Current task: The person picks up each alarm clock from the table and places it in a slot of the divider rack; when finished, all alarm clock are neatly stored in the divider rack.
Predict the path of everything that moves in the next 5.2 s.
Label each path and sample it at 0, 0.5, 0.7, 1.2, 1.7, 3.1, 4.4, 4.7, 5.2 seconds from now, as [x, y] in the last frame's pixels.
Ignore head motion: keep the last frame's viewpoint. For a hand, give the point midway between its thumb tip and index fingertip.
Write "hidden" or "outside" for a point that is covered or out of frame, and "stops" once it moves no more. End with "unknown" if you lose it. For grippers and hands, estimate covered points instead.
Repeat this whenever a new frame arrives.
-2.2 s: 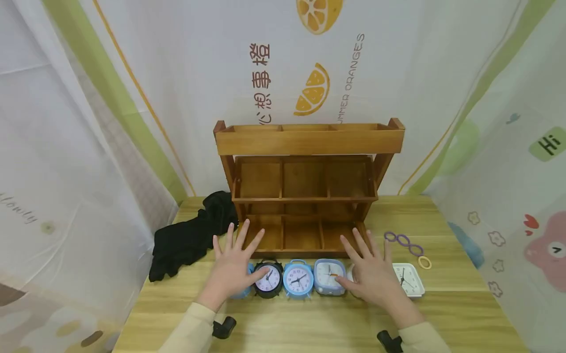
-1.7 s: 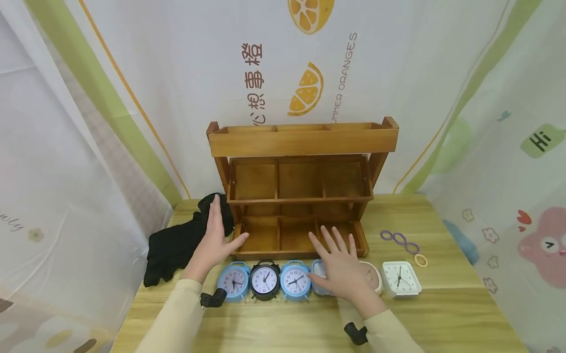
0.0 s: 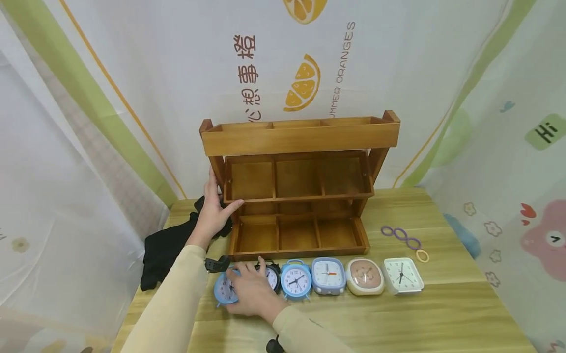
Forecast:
light blue round twin-bell alarm clock: [228, 288] [235, 261] [248, 245] [255, 232] [254, 234] [258, 238] stops
black round twin-bell alarm clock: [267, 278] [267, 278] [267, 278] [267, 278] [267, 278] [260, 281] [282, 244] [296, 232] [299, 231]
right hand: [223, 290] [232, 262] [245, 246] [251, 232] [251, 235] [252, 283] [276, 248] [292, 235] [295, 233]

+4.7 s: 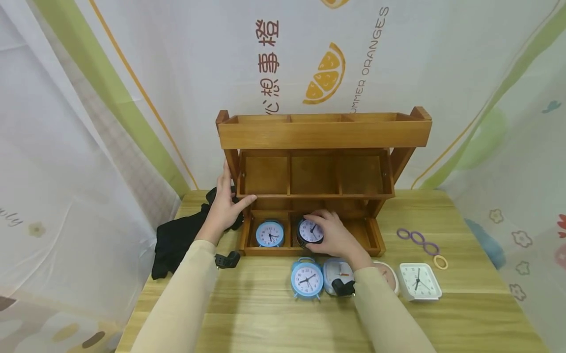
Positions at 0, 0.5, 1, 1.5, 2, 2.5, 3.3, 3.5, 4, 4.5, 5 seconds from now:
light blue round twin-bell alarm clock: [307, 279] [307, 279] [307, 279] [307, 279] [307, 279] [307, 280] [304, 285] [303, 288] [309, 280] [331, 253] [353, 232]
right hand: [305, 233] [308, 231] [306, 234] [306, 238] [308, 244] [301, 279] [298, 288] [298, 292] [303, 283] [326, 254] [350, 232]

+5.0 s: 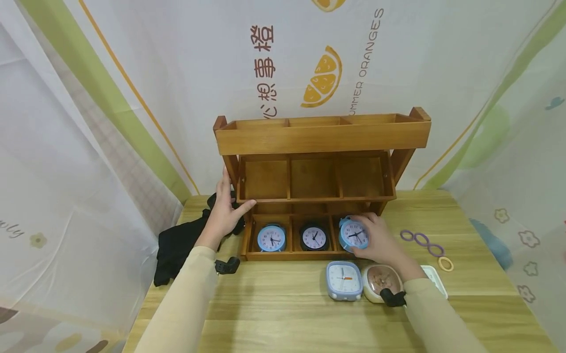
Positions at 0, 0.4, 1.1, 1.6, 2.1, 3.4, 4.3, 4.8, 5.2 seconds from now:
periwinkle rounded-square alarm clock: [344, 279] [344, 279] [344, 279] [344, 279] [344, 279] [337, 276] [279, 188] [267, 180] [266, 179]
right hand: [352, 235] [352, 233] [350, 236] [349, 234] [349, 237] [330, 279] [272, 191] [259, 183] [259, 185]

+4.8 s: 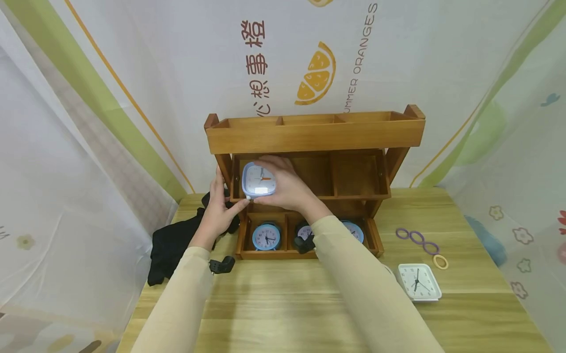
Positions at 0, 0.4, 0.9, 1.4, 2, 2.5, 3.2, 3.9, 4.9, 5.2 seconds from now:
cream alarm clock with pinkish-brown face: [382, 278] [382, 278] [382, 278] [382, 278] [375, 282] [375, 282] [366, 264] [329, 193] [306, 178] [308, 179]
right hand: [252, 182] [252, 184] [252, 188] [276, 216] [360, 269] [370, 285] [362, 268] [327, 199] [300, 180] [302, 182]

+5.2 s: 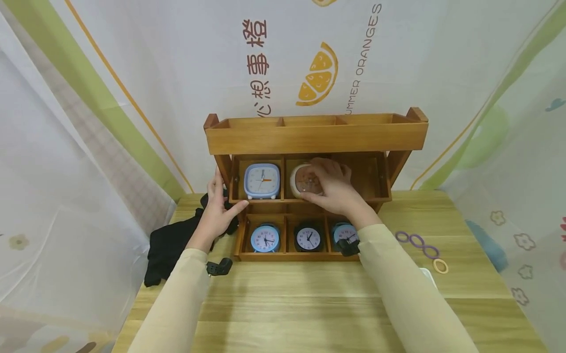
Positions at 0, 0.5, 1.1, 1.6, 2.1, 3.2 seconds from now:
white square alarm clock: [424, 280] [424, 280] [424, 280] [416, 289] [407, 267] [368, 191]
right hand: [302, 184] [330, 211] [390, 266] [405, 288] [397, 265] [361, 193]

